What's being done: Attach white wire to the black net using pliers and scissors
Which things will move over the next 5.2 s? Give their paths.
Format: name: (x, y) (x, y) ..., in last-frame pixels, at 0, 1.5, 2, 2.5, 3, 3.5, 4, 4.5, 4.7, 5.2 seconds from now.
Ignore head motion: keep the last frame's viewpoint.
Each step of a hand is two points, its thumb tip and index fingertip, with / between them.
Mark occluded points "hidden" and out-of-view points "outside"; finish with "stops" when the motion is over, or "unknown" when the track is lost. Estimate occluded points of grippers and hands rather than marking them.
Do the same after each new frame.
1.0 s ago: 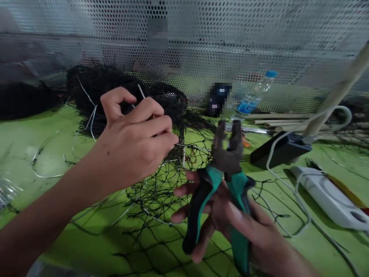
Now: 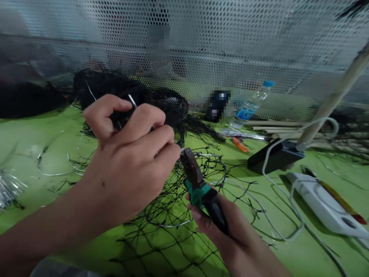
green and black pliers: (199, 189) (201, 193) (209, 194) (207, 194) (208, 198) (210, 199) (191, 192) (188, 192) stops
white wire loop: (173, 148) hidden hidden (166, 129) (165, 135) (164, 135) (170, 123) (167, 122) (163, 122) (163, 124)
black net piece: (170, 212) hidden hidden (151, 221) (140, 226) (137, 232) (130, 228) (120, 225) (123, 222) (126, 218)
right hand: (192, 203)/(188, 194) (191, 211)/(189, 201) (202, 222)/(198, 205) (205, 220)/(198, 216) (207, 227)/(200, 224) (207, 227)/(200, 220) (191, 221)/(181, 208) (186, 220)/(174, 204) (185, 219)/(176, 210) (186, 213)/(178, 213)

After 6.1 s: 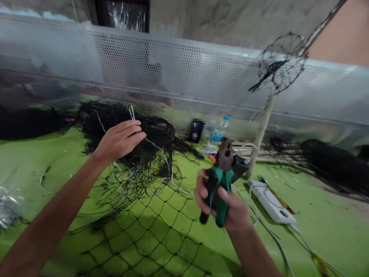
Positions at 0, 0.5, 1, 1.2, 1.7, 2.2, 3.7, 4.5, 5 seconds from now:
green and black pliers: (221, 175) (195, 175) stops
white wire loop: (144, 138) (138, 145) (162, 132) (187, 136) (183, 135) (321, 115) outside (206, 143) (187, 137)
black net piece: (141, 200) (135, 216) (155, 221) (167, 205) (175, 210) (213, 250) (279, 224) (184, 233) (171, 226)
left hand: (141, 136)/(145, 135) (136, 142)/(145, 142) (166, 144)/(172, 134) (148, 112)/(179, 121) (163, 143)/(167, 147) (124, 204)/(132, 157) (135, 156)/(134, 150) (192, 139)/(182, 156) (179, 134)/(174, 139)
right hand: (217, 187)/(197, 175) (186, 162)/(189, 159) (182, 145)/(179, 159) (206, 128)/(200, 141) (199, 139)/(196, 142) (311, 121)/(303, 128) outside (224, 141)/(219, 151) (206, 138)/(197, 137)

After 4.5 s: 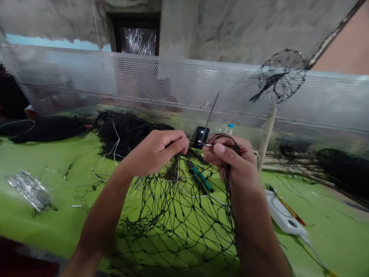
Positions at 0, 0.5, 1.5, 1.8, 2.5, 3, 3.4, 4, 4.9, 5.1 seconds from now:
white wire loop: (201, 144) (186, 139) (187, 134) (188, 136) (184, 135) (187, 133) (192, 143) (194, 141) (151, 115) (119, 105)
black net piece: (182, 212) (172, 207) (168, 205) (162, 205) (168, 207) (171, 207) (172, 212) (167, 206) (151, 198) (140, 199)
left hand: (190, 141)/(183, 155) (180, 137)/(176, 141) (172, 146)/(188, 135) (176, 143)/(188, 134) (182, 141)/(179, 144) (179, 138)/(183, 137) (184, 144)/(190, 146) (183, 148)/(193, 141) (148, 118)/(151, 115) (118, 112)/(122, 104)
right hand: (213, 142)/(211, 150) (201, 140)/(195, 140) (212, 155)/(211, 143) (193, 157)/(193, 166) (191, 152)/(185, 147) (202, 139)/(198, 136) (192, 144)/(198, 144) (189, 144)/(199, 144) (207, 134)/(204, 142) (194, 159)/(195, 159)

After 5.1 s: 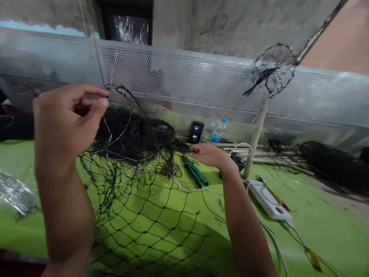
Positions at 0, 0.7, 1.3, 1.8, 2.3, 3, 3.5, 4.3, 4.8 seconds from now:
green and black pliers: (194, 172) (194, 172) (194, 172) (194, 172) (194, 172) (191, 155) stops
white wire loop: (108, 96) (158, 146) (157, 144) (181, 145) (170, 148) (168, 142) (178, 139) (179, 146) (180, 148)
black net piece: (135, 196) (146, 205) (146, 205) (151, 202) (148, 204) (145, 200) (147, 204) (149, 207) (150, 207)
left hand: (107, 104)/(111, 94) (155, 145)/(156, 147) (157, 138)/(156, 141) (176, 142)/(180, 144) (171, 142)/(171, 145) (165, 139)/(167, 142) (175, 142)/(179, 145) (182, 147)/(181, 153) (183, 148)/(180, 155)
right hand: (190, 153)/(190, 154) (181, 165)/(182, 161) (176, 160)/(177, 156) (189, 137)/(190, 138) (184, 159)/(187, 158) (185, 160)/(183, 154) (184, 158)/(187, 149) (185, 160)/(190, 145) (185, 161)/(187, 152)

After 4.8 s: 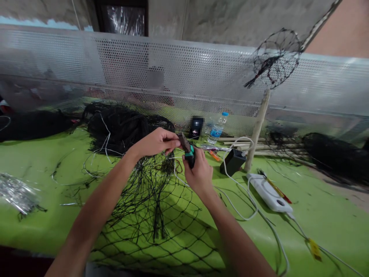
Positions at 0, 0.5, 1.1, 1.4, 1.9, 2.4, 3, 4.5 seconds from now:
green and black pliers: (189, 152) (189, 152) (188, 153) (188, 154) (187, 154) (191, 151) (201, 157) (198, 167)
white wire loop: (179, 143) (178, 143) (179, 144) (179, 145) (177, 144) (180, 143) (179, 139) (186, 154)
left hand: (182, 144)/(179, 150) (180, 145)/(180, 150) (181, 147)/(181, 153) (182, 148)/(182, 154) (179, 150)/(179, 154) (182, 147)/(181, 151) (176, 138)/(180, 140) (182, 154)/(185, 154)
right hand: (185, 156)/(187, 147) (188, 158)/(187, 144) (185, 159)/(187, 150) (185, 159)/(186, 153) (184, 158)/(186, 152) (187, 155)/(189, 148) (195, 154)/(199, 153) (187, 153)/(185, 160)

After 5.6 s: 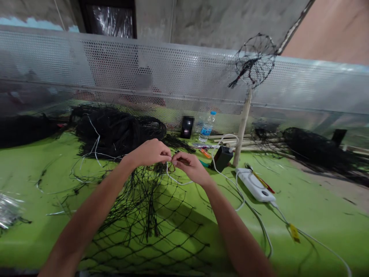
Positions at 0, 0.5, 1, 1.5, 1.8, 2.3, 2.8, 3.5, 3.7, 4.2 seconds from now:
white wire loop: (171, 160) (152, 147) (148, 124) (166, 133) (158, 128) (131, 102) (141, 111) (161, 120) (158, 121) (157, 127)
black net piece: (147, 210) (141, 202) (138, 204) (144, 199) (140, 202) (129, 191) (140, 194) (145, 204) stops
left hand: (169, 158)/(166, 163) (148, 152)/(146, 154) (143, 132)/(142, 131) (152, 140)/(157, 135) (147, 131)/(150, 132) (123, 107)/(128, 109) (130, 114)/(136, 111) (139, 131)/(161, 123) (141, 130)/(158, 122) (151, 133)/(156, 128)
right hand: (172, 161)/(172, 164) (179, 163)/(179, 160) (185, 116)/(184, 124) (192, 119)/(188, 126) (191, 148)/(188, 155) (153, 153)/(155, 159) (153, 130)/(159, 136) (153, 131)/(159, 141) (156, 129)/(159, 138) (154, 132)/(158, 139)

